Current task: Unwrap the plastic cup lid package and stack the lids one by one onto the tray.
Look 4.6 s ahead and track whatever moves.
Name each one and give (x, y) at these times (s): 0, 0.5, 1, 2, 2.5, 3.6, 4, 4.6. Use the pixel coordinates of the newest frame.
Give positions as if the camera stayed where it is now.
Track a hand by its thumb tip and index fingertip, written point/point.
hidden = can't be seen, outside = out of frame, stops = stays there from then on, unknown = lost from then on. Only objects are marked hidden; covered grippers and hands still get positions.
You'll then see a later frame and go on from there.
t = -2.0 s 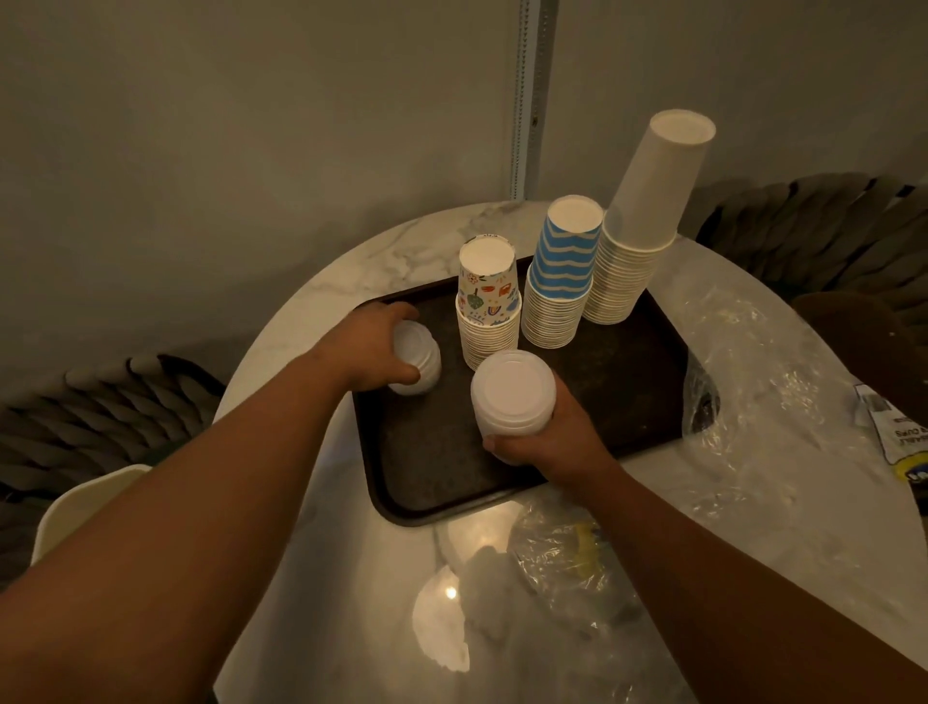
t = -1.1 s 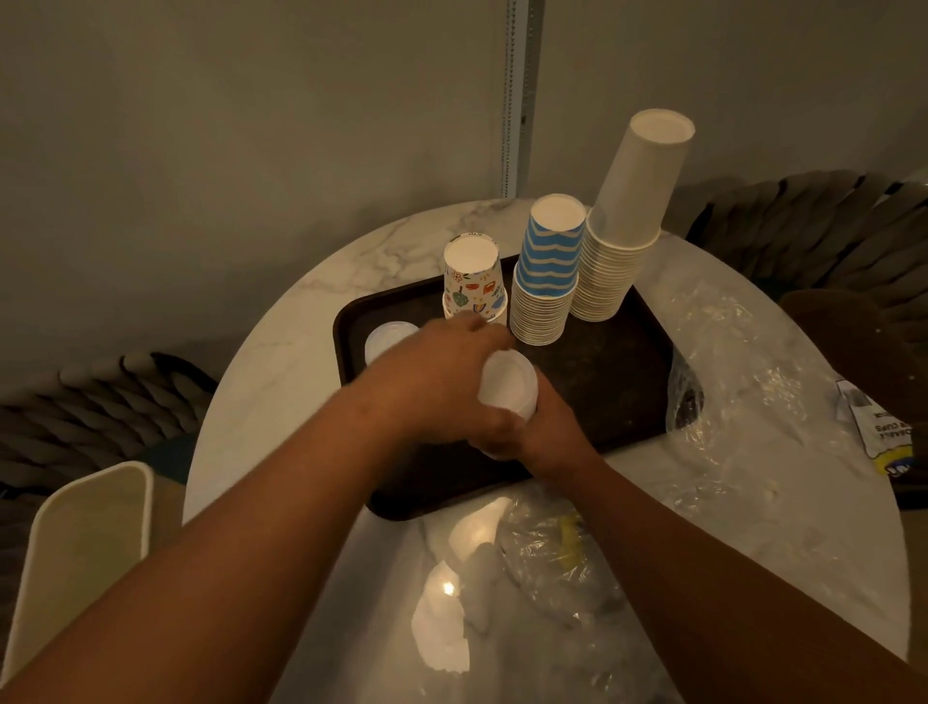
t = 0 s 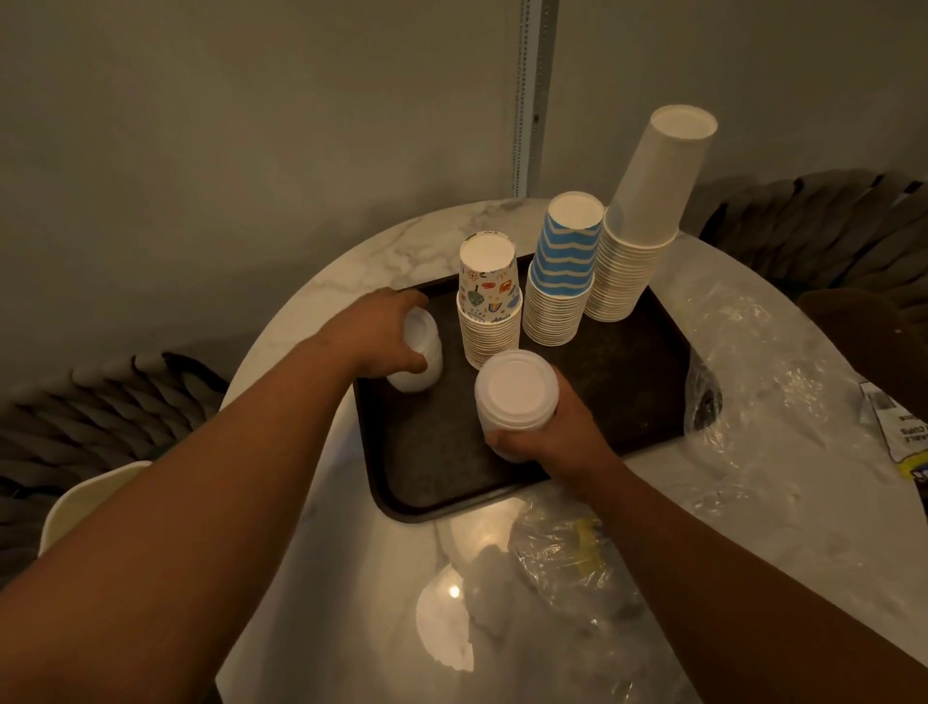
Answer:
translucent plastic lid: hidden hidden hidden (527, 375) (408, 318) (411, 341) stops
left hand: (429, 364)/(425, 294) (424, 387)/(427, 309) (553, 443)/(548, 344) (547, 408)/(538, 316) (424, 349)/(412, 280) (448, 367)/(429, 306) (552, 428)/(536, 351) (528, 419)/(517, 342)

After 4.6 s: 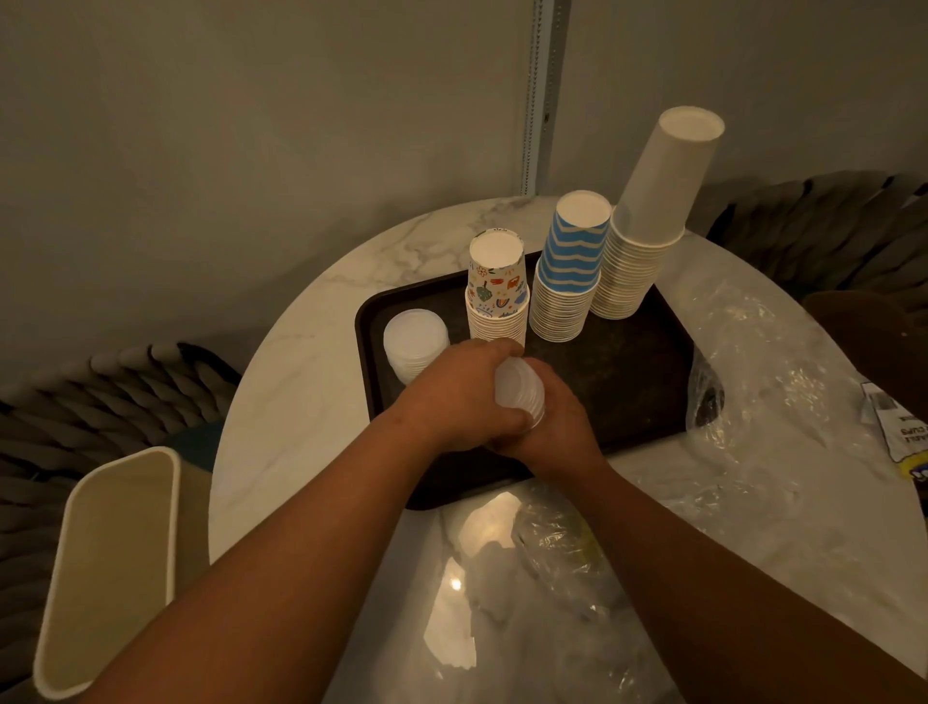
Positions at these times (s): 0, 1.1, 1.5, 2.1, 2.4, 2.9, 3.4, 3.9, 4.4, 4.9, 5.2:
stack of translucent plastic lids: (523, 396) (513, 397) (507, 387) (515, 380) (515, 376) (512, 388) (517, 381) (505, 387) (511, 391) (497, 381) (493, 384)
translucent plastic lid: (512, 386) (429, 334) (410, 325) (410, 325) (410, 325) hidden hidden hidden hidden hidden hidden
translucent plastic lid: hidden hidden hidden (498, 372) (489, 359) (416, 309) (424, 321) (411, 323) (411, 323) (411, 323) hidden
translucent plastic lid: hidden hidden hidden hidden hidden hidden hidden hidden hidden (468, 371) (400, 315)
left hand: (534, 412)/(523, 337) (444, 366)/(442, 297) (533, 406)/(508, 364) (526, 396)/(501, 324) (525, 380)/(488, 308) (427, 345)/(424, 272) (440, 355)/(431, 278) (485, 363)/(495, 371) (521, 402)/(512, 344) (489, 380)/(479, 334) (429, 339)/(406, 269)
right hand: (473, 437)/(504, 365) (477, 437)/(513, 364) (477, 438)/(498, 366) (484, 425)/(504, 335) (471, 425)/(502, 341) (472, 421)/(515, 348) (475, 420)/(518, 340) (456, 464)/(484, 347) (483, 446)/(491, 340) (460, 430)/(488, 359) (459, 426)/(486, 346)

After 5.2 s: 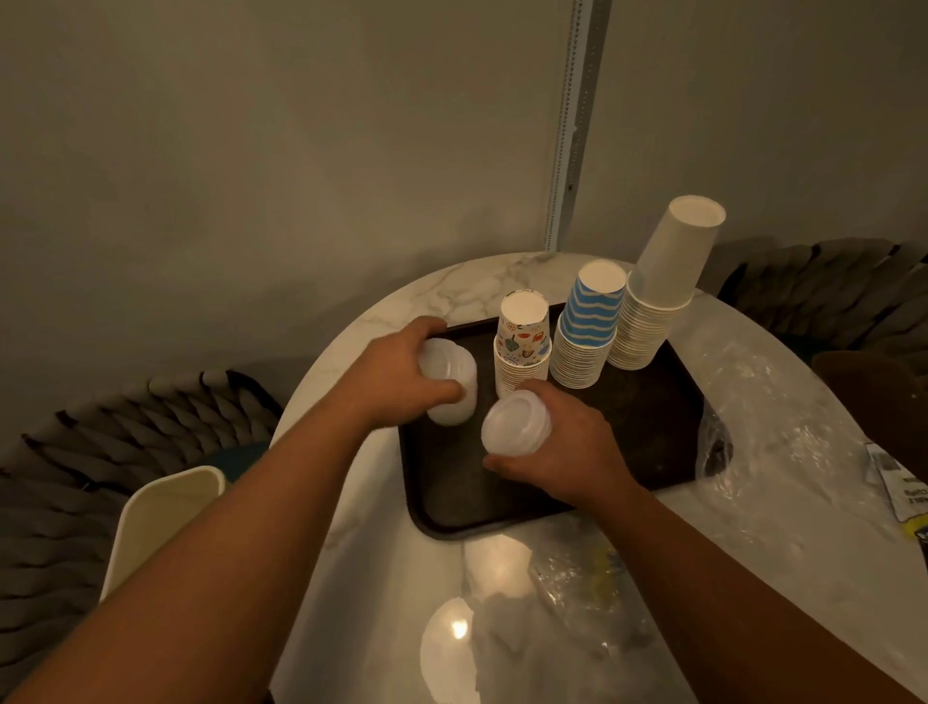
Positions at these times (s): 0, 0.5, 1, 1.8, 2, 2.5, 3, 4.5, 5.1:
stack of translucent plastic lids: (516, 427) (517, 430) (531, 448) (562, 430) (569, 428) (557, 443) (530, 438) (544, 441) (527, 425)
translucent plastic lid: (441, 364) (458, 368) (460, 368) (460, 375) (460, 375) (460, 375) hidden hidden hidden
translucent plastic lid: hidden hidden hidden hidden hidden (531, 439) (450, 358) stops
left hand: (463, 385)/(445, 322) (459, 393)/(472, 341) (475, 394)/(475, 341) (541, 402)/(564, 406) (554, 407)/(561, 418) (550, 438)/(540, 395) (466, 384)/(457, 321) (552, 455)/(536, 392) (525, 428)/(518, 381)
right hand: (485, 463)/(511, 393) (486, 463)/(516, 393) (497, 486)/(527, 408) (533, 508)/(548, 360) (535, 491)/(552, 370) (521, 499)/(524, 396) (498, 480)/(526, 387) (506, 501)/(523, 390) (485, 474)/(515, 376)

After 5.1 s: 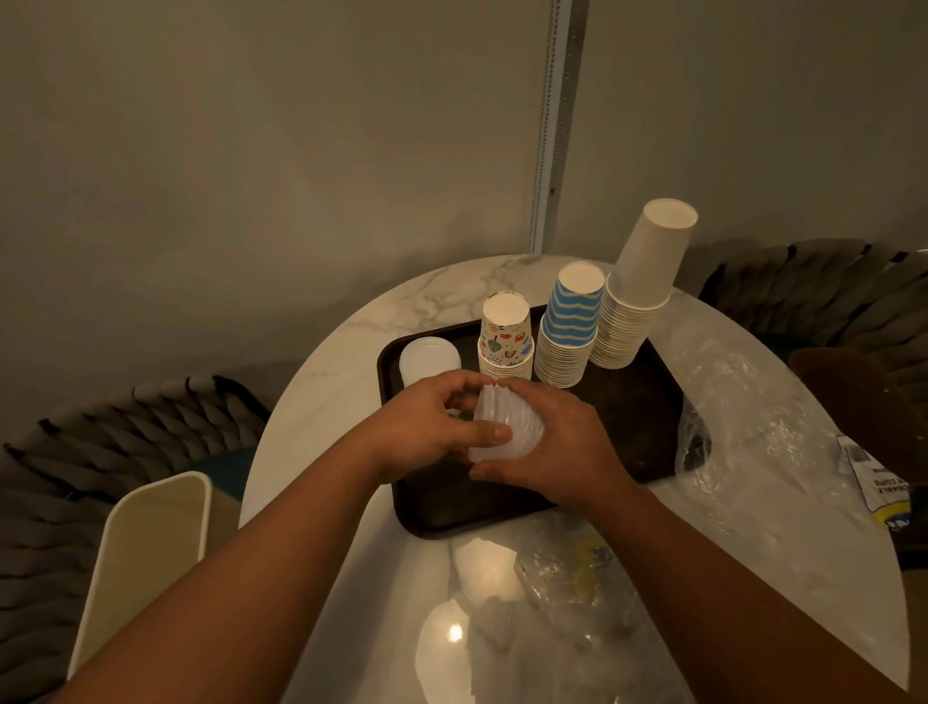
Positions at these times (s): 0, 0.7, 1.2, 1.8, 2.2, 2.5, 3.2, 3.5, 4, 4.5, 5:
stack of translucent plastic lids: (510, 424) (504, 427) (512, 426) (505, 427) (513, 419) (513, 425) (519, 428) (527, 429) (556, 422) (562, 422) (552, 407)
translucent plastic lid: (486, 417) (439, 355) (434, 353) (434, 353) (434, 353) hidden hidden hidden hidden hidden hidden
translucent plastic lid: hidden hidden hidden hidden (486, 401) (443, 338) (450, 360) (438, 357) (438, 357) (438, 357) hidden
translucent plastic lid: hidden hidden hidden hidden hidden hidden hidden hidden hidden (543, 444) (443, 330)
left hand: (507, 427)/(501, 381) (450, 389)/(454, 327) (488, 358)/(467, 312) (516, 429)/(501, 393) (508, 404)/(493, 373) (454, 362)/(455, 302) (469, 397)/(450, 327) (523, 380)/(490, 367) (554, 407)/(556, 396) (541, 401)/(545, 400) (465, 357)/(438, 338)
right hand: (469, 473)/(499, 376) (470, 463)/(499, 377) (476, 466)/(508, 378) (466, 481)/(500, 373) (467, 466)/(505, 374) (472, 462)/(508, 373) (478, 462)/(515, 377) (485, 467)/(518, 375) (520, 480)/(537, 370) (529, 467)/(545, 382) (504, 427)/(540, 367)

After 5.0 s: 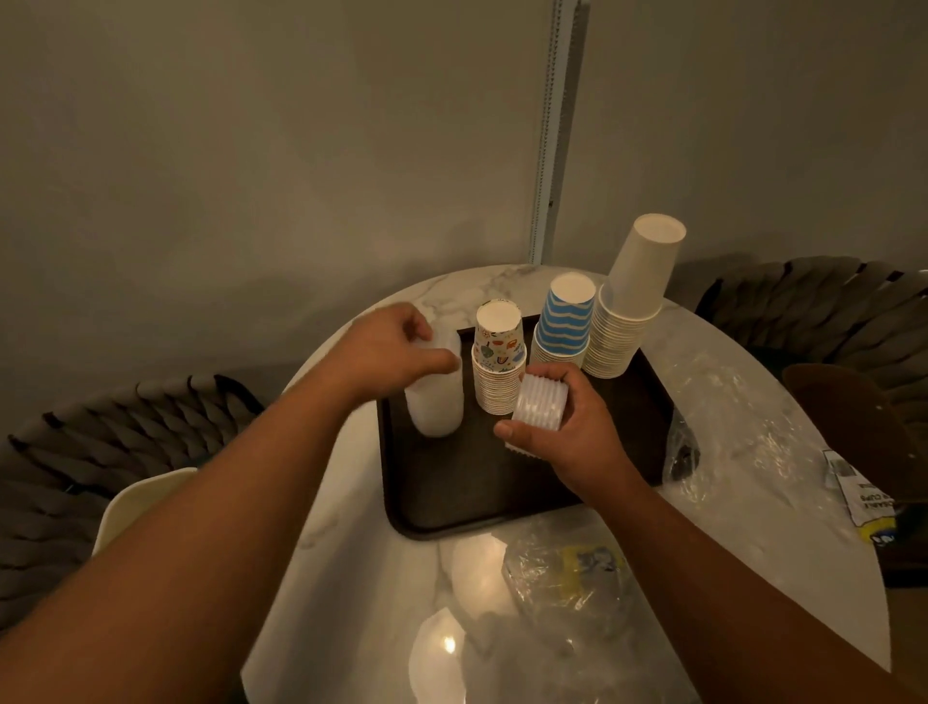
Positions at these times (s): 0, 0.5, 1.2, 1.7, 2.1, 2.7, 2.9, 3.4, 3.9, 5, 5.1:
stack of translucent plastic lids: (538, 412) (532, 410) (545, 406) (543, 414) (538, 411) (529, 414) (530, 413) (541, 414) (558, 418) stops
translucent plastic lid: (432, 334) (440, 351) (440, 355) (440, 355) (440, 355) hidden hidden hidden hidden hidden hidden
translucent plastic lid: hidden hidden hidden hidden (517, 416) (439, 347) (444, 351) (439, 350) (439, 350) hidden hidden
translucent plastic lid: hidden hidden hidden hidden hidden hidden hidden hidden (532, 418) (442, 344) (441, 344)
left hand: (456, 361)/(431, 342) (455, 386)/(450, 323) (485, 358)/(462, 306) (537, 401)/(530, 408) (528, 402)/(516, 403) (447, 376)/(457, 318) (458, 376)/(459, 326) (479, 358)/(453, 291) (533, 407)/(526, 402) (452, 370)/(444, 317) (461, 366)/(444, 311)
right hand: (491, 430)/(528, 373) (489, 431)/(522, 376) (503, 429)/(532, 369) (506, 457)/(528, 375) (500, 452)/(521, 371) (488, 436)/(516, 374) (488, 436)/(518, 374) (496, 442)/(528, 377) (510, 470)/(534, 382) (511, 456)/(543, 381) (511, 456)/(544, 380)

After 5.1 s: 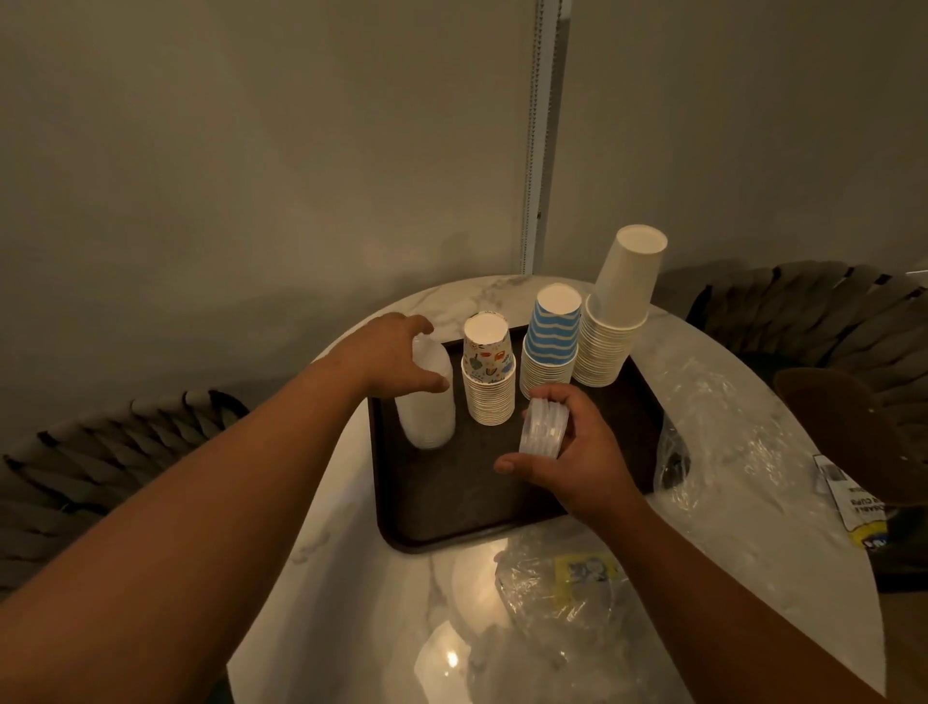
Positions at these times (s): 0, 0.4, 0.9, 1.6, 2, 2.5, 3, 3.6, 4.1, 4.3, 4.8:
stack of translucent plastic lids: (544, 431) (534, 423) (533, 421) (524, 419) (531, 425) (528, 412) (525, 424) (531, 430) (519, 427) (501, 427) (497, 416)
translucent plastic lid: hidden hidden (505, 418) (419, 343) (430, 358) (417, 357) hidden hidden hidden hidden hidden
translucent plastic lid: hidden hidden hidden hidden hidden hidden (429, 325) (429, 354) (411, 360) stops
left hand: (449, 379)/(431, 324) (538, 413)/(515, 399) (514, 410)/(505, 400) (441, 371)/(426, 310) (447, 382)/(440, 324) (519, 383)/(507, 404) (453, 352)/(436, 299) (443, 384)/(432, 321) (531, 431)/(522, 434) (515, 435)/(508, 428) (488, 414)/(479, 405)
right hand: (495, 468)/(529, 391) (485, 464)/(516, 384) (479, 458)/(515, 386) (476, 452)/(512, 386) (482, 456)/(518, 391) (477, 444)/(513, 375) (471, 456)/(506, 391) (478, 466)/(510, 397) (463, 479)/(489, 381) (457, 488)/(492, 363) (459, 457)/(491, 366)

